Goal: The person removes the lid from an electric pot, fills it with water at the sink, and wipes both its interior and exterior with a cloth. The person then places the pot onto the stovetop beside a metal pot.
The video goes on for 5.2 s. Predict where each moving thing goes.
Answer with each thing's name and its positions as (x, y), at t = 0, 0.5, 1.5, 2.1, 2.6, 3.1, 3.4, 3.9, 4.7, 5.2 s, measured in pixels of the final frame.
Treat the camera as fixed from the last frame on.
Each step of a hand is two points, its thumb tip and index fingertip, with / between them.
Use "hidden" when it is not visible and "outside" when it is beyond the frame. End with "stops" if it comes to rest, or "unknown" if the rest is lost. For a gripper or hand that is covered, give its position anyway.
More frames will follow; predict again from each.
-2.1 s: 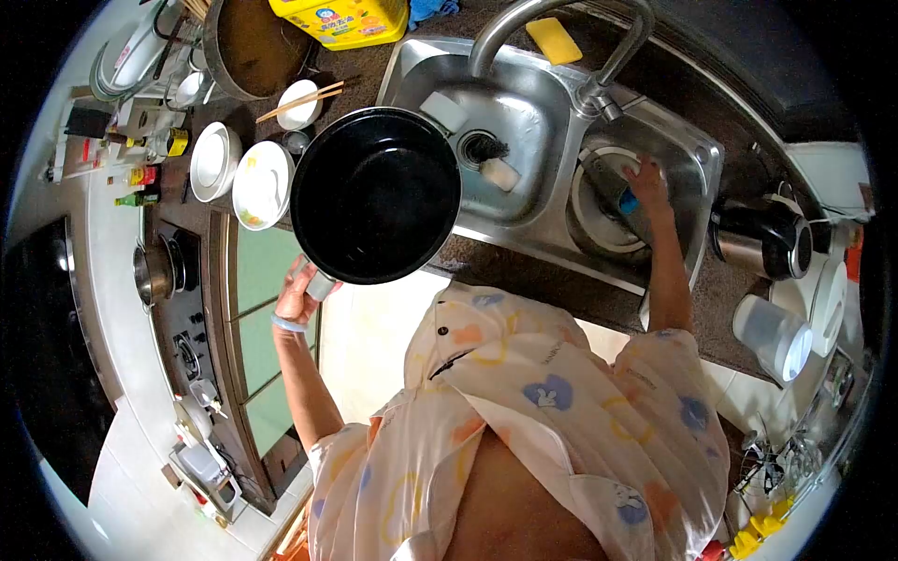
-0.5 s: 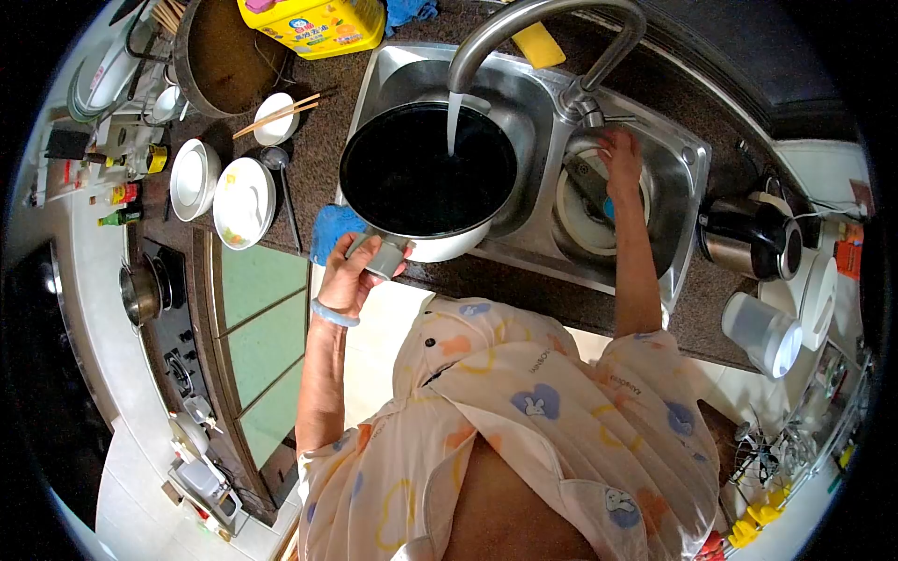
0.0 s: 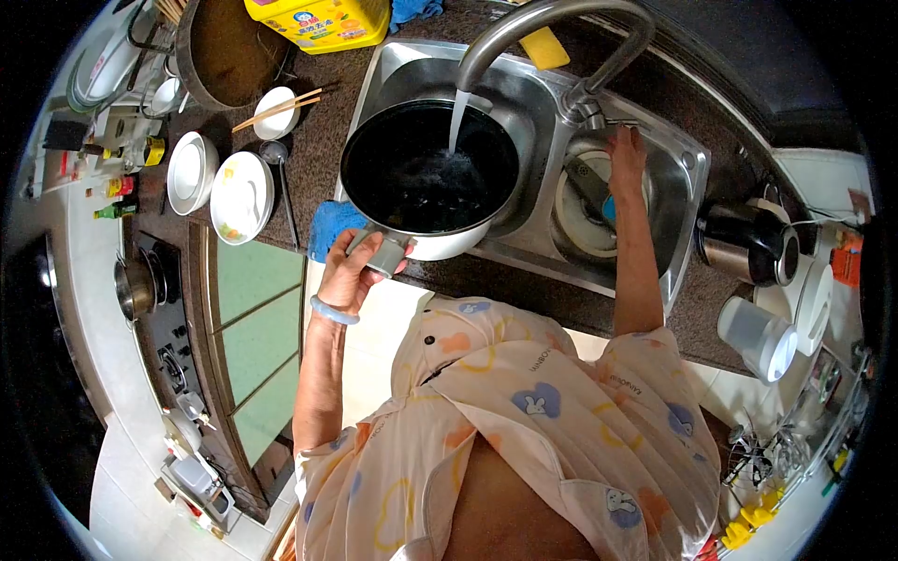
white electric pot with black interior and gray handle: (429, 175) (433, 178) (390, 214) (378, 229) (380, 231) (376, 234) (378, 233) (378, 235) (364, 245) (368, 241)
white dishcloth: hidden hidden (474, 204) (424, 220) (381, 166) (370, 231) (409, 176) (351, 243) (330, 185) (317, 261)
metal faucet lever: (622, 122) (607, 111) (616, 111) stops
left hand: (377, 237)/(372, 235) (375, 246)/(379, 246) (337, 298)/(337, 288) (337, 308)/(340, 297) stops
right hand: (619, 124)/(624, 126) (601, 116)/(619, 107) (505, 221)/(501, 192) (445, 238)/(441, 232) (385, 181)/(386, 173) (382, 255)/(386, 249) (410, 195)/(430, 194) (343, 242)/(345, 226) (323, 174)/(329, 170) (309, 265)/(312, 254)

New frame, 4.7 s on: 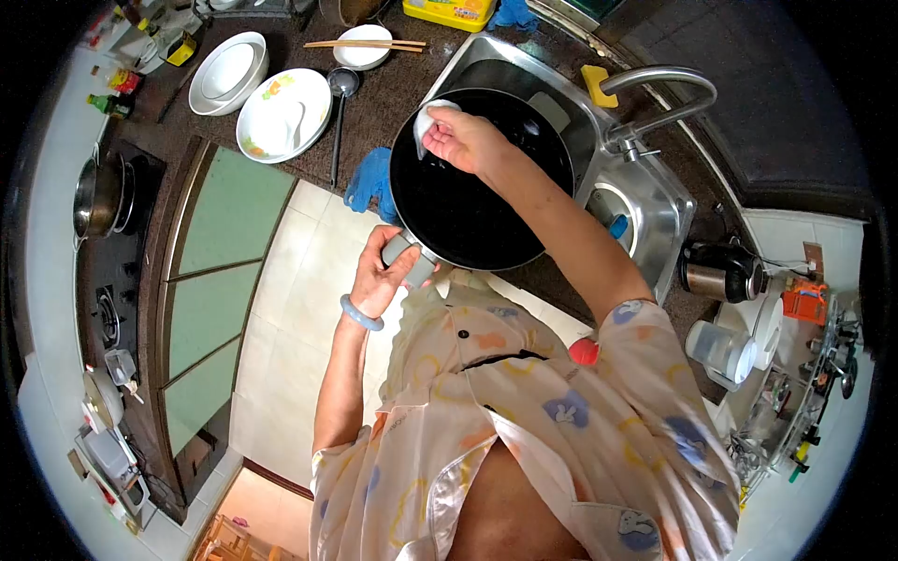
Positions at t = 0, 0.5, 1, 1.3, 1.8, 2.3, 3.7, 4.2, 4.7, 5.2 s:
white dishcloth: (429, 123) (406, 186) (498, 249) (544, 187) (444, 119) (532, 146) hidden (488, 125) (487, 246) (453, 142)
right hand: (431, 109)/(431, 110) (399, 186)/(398, 179) (522, 266)/(496, 247) (569, 186)/(550, 179) (462, 111)/(454, 108) (554, 152)/(541, 143) (423, 215)/(419, 215) (507, 113)/(499, 112) (501, 255)/(502, 252) (472, 153)/(464, 144)

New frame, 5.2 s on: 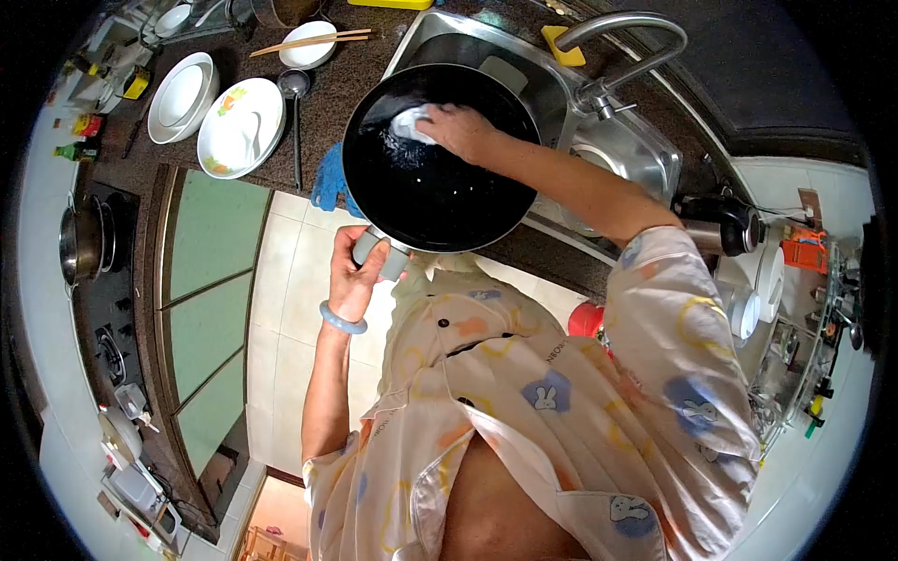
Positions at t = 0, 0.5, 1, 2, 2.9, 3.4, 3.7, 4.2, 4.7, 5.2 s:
white electric pot with black interior and gray handle: (441, 158) (446, 151) (444, 152) (448, 150) (449, 155) (446, 158) (444, 157) (440, 159) (446, 167) (424, 166)
white dishcloth: (411, 125) (389, 178) (469, 179) hidden (404, 199) (444, 127) (453, 108) (380, 70) (321, 95) (321, 95)
left hand: (386, 242)/(373, 234) (388, 234)/(377, 226) (382, 238)/(370, 231) (388, 231)/(376, 223) (382, 230)/(371, 221) (383, 231)/(370, 225) (382, 232)/(374, 224) (381, 238)/(370, 230) (378, 250)/(369, 235) (299, 222)/(305, 214)
right hand: (432, 133)/(422, 125) (406, 207)/(401, 206) (472, 167)/(470, 163) (427, 206)/(422, 206) (381, 181)/(377, 194) (424, 111)/(411, 101) (424, 73)/(420, 92) (328, 36)/(344, 62) (486, 73)/(498, 74) (515, 75)/(506, 64)

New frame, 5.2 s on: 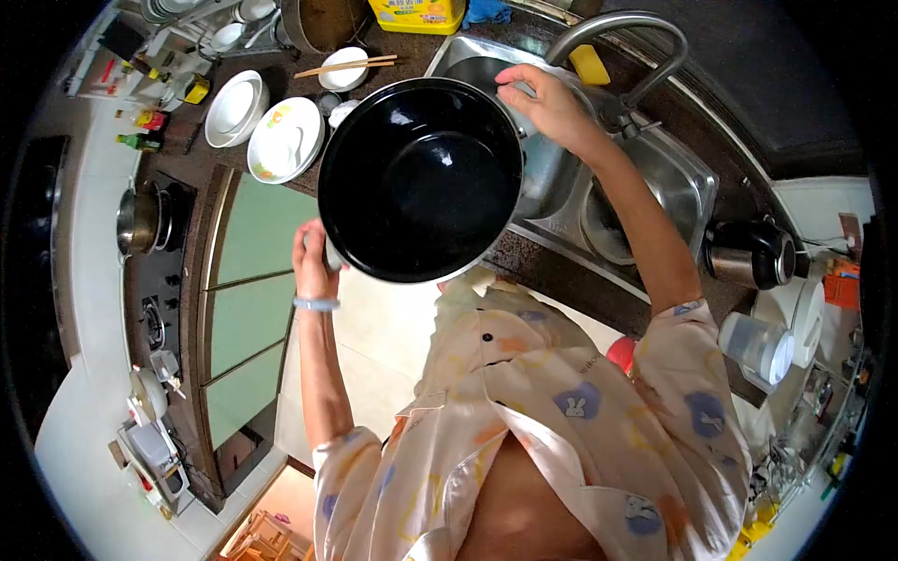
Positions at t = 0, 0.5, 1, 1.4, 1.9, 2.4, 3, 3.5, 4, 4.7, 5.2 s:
white electric pot with black interior and gray handle: (421, 181) (462, 178) (466, 141) (462, 111) (466, 105) (482, 126) (505, 114) (554, 116) (557, 121) (528, 118) (541, 116)
left hand: (315, 224)/(323, 218) (336, 181)/(352, 173) (349, 110)/(355, 117) (448, 36)/(415, 25) (543, 78)/(536, 55) (573, 167)/(578, 155) (499, 84)/(477, 66) (529, 82)/(512, 64) (530, 104)/(531, 81) (469, 119)/(430, 132) (523, 95)/(512, 102)
right hand: (502, 93)/(499, 83) (570, 117)/(566, 117) (570, 107)/(563, 109) (536, 120)/(523, 125) (482, 114)/(475, 119) (511, 168)/(503, 164) (529, 114)/(531, 103) (662, 117)/(653, 123) (648, 133)/(635, 138) (564, 123)/(552, 127) (564, 142)/(546, 137)

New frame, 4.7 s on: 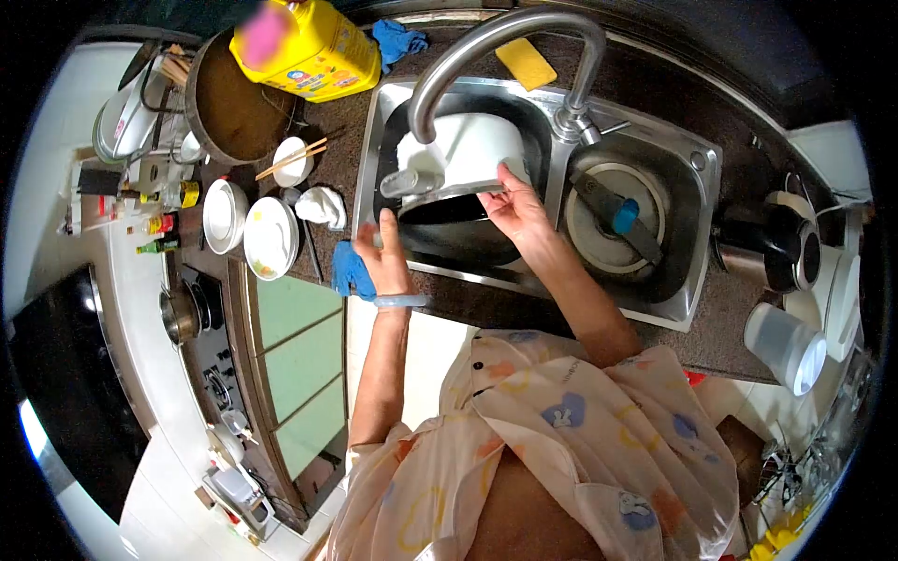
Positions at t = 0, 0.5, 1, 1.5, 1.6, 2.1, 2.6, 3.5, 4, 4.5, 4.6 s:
white electric pot with black interior and gray handle: (460, 168) (465, 171) (455, 175) (431, 180) (431, 175) (436, 176) (452, 180) (441, 180) (468, 186) (488, 188) (488, 189)
left hand: (384, 213)/(369, 220) (427, 167)/(432, 164) (395, 161)/(399, 160) (365, 154)/(366, 156) (367, 159)/(362, 157) (382, 166)/(381, 161) (427, 171)/(423, 165) (442, 211)/(433, 192) (464, 212)/(456, 195) (480, 213)/(472, 194) (481, 216)/(474, 196)
right hand: (498, 162)/(494, 165) (501, 187)/(482, 186) (499, 243)/(491, 259) (485, 191)/(486, 178) (481, 200)/(486, 184) (507, 184)/(514, 167) (602, 140)/(616, 133) (454, 213)/(438, 199) (465, 189)/(453, 175) (488, 164)/(477, 149) (492, 210)/(479, 193)

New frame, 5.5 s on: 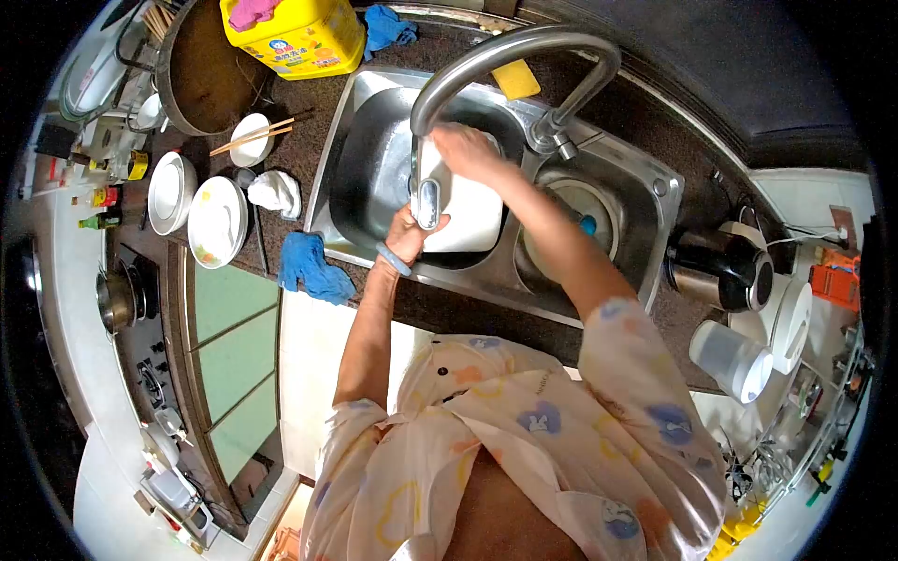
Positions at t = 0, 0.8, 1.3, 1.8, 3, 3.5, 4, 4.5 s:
white electric pot with black interior and gray handle: (460, 192) (428, 166) (409, 155) (413, 152) (422, 149) (409, 159) (407, 157) (400, 159)
left hand: (447, 221)/(442, 205) (402, 154)/(400, 143) (367, 142)/(377, 139) (379, 152)/(379, 141) (377, 152)/(381, 141) (375, 163)/(380, 156) (373, 160)/(384, 158) (350, 160)/(370, 157)
right hand: (440, 140)/(430, 136) (432, 135)/(420, 118) (428, 184)/(405, 163) (416, 214)/(398, 196) (347, 155)/(338, 149) (395, 131)/(388, 118) (412, 141)/(401, 119) (449, 193)/(453, 163)

